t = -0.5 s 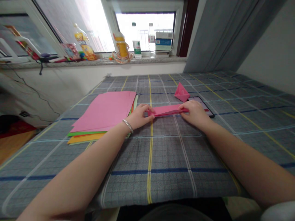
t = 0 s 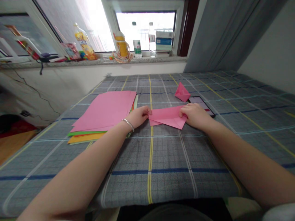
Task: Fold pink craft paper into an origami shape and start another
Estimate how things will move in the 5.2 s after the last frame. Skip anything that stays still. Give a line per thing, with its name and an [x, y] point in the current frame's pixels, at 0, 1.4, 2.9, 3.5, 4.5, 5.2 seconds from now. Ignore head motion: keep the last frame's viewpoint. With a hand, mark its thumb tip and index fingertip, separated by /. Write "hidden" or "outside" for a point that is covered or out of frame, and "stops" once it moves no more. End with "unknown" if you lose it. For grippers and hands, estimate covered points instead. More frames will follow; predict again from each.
partly folded pink paper sheet: [167, 117] [167, 113] hidden [163, 112] [169, 113] [165, 107]
left hand: [147, 117]/[150, 116] [158, 115]/[158, 108] unknown
right hand: [184, 116]/[182, 118] [171, 120]/[168, 110] [167, 119]/[167, 111] [174, 112]/[173, 112] [173, 114]/[172, 116] [184, 109]/[182, 108]

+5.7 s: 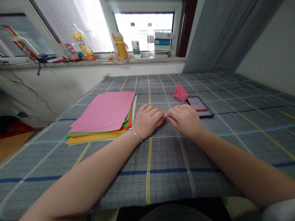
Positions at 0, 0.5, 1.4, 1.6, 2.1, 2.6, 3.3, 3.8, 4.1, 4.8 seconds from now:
partly folded pink paper sheet: [165, 115] [165, 112] [165, 111] [165, 116] [166, 117] [168, 113] [171, 119] [166, 117] [166, 115] [170, 113]
left hand: [163, 117]/[162, 118] [159, 115]/[158, 116] [145, 110]/[145, 111] [151, 113]/[150, 114] [157, 125]/[152, 116] [153, 120]/[155, 119] [160, 122]/[158, 124] [155, 125]/[154, 123] [156, 125]/[155, 123] [155, 129]/[157, 126]
right hand: [167, 116]/[168, 117] [173, 113]/[173, 114] [180, 110]/[180, 111] [179, 120]/[181, 119] [174, 123]/[174, 105] [182, 111]/[180, 112] [182, 115]/[178, 115] [171, 130]/[166, 124] [167, 130]/[163, 127] [164, 126]/[165, 128]

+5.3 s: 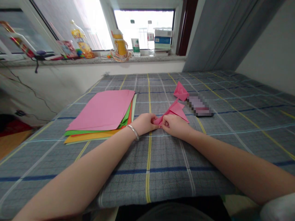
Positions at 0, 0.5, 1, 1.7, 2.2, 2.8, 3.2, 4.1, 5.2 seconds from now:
left hand: [160, 127]/[155, 126] [158, 126]/[157, 123] [161, 126]/[166, 124] [155, 128]/[161, 129] [155, 129]/[159, 130] [153, 129]/[158, 131] [154, 128]/[155, 132] [166, 131]/[169, 118] [170, 136]/[169, 120]
right hand: [163, 124]/[165, 127] [165, 124]/[164, 124] [167, 125]/[164, 127] [166, 125]/[163, 127] [169, 127]/[161, 129] [176, 127]/[169, 131] [176, 126]/[170, 128] [177, 115]/[176, 115] [182, 107]/[182, 106]

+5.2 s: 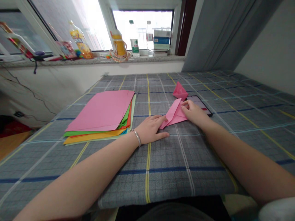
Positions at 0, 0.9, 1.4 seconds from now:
partly folded pink paper sheet: [175, 114] [162, 110] [163, 108]
left hand: [170, 136]/[168, 120] [160, 121]/[164, 119] [170, 129]/[174, 120]
right hand: [181, 107]/[182, 106] [169, 117]/[168, 112] [170, 114]/[171, 110]

